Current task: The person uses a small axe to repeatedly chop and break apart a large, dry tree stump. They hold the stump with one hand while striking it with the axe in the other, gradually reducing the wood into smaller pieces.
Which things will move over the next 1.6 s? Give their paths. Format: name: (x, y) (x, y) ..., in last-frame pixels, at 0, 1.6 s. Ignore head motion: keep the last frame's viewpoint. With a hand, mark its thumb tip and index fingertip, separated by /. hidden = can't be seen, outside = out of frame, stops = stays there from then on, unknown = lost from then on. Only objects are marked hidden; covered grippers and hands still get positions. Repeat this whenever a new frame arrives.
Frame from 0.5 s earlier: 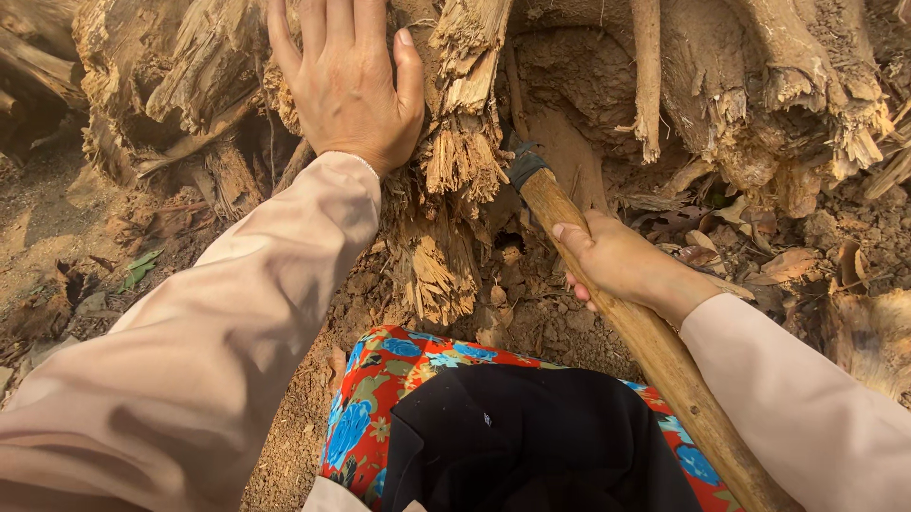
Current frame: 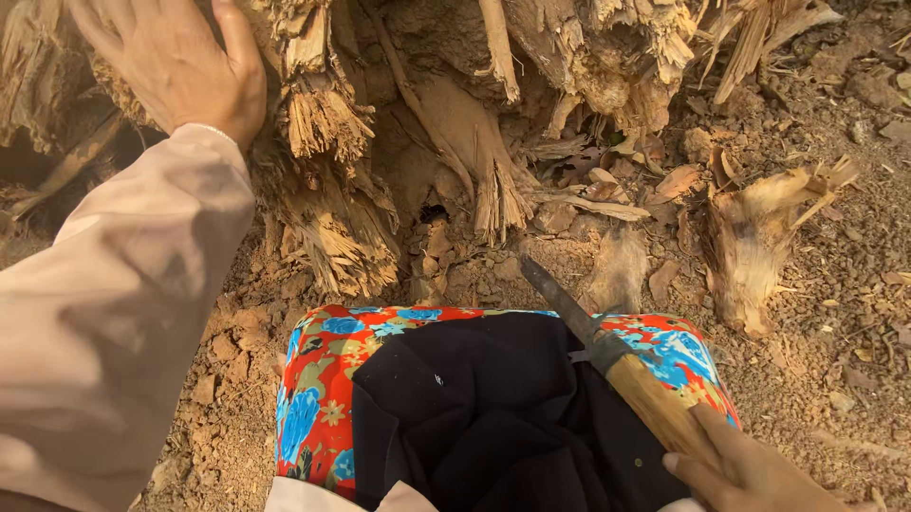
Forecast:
wooden-handled chopping blade (small axe): (675, 424) (489, 177)
right hand: (670, 442)/(684, 410) (461, 157)/(461, 178)

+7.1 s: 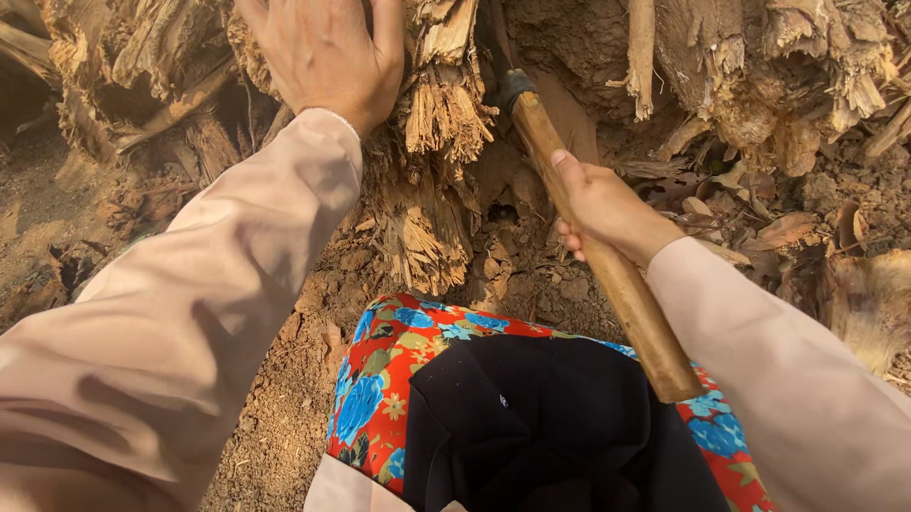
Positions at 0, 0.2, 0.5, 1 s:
wooden-handled chopping blade (small axe): (576, 206) (558, 197) (600, 209) (615, 213)
right hand: (560, 159)/(550, 196) (547, 189)/(570, 202) (586, 188)/(598, 204) (596, 180)/(593, 209)

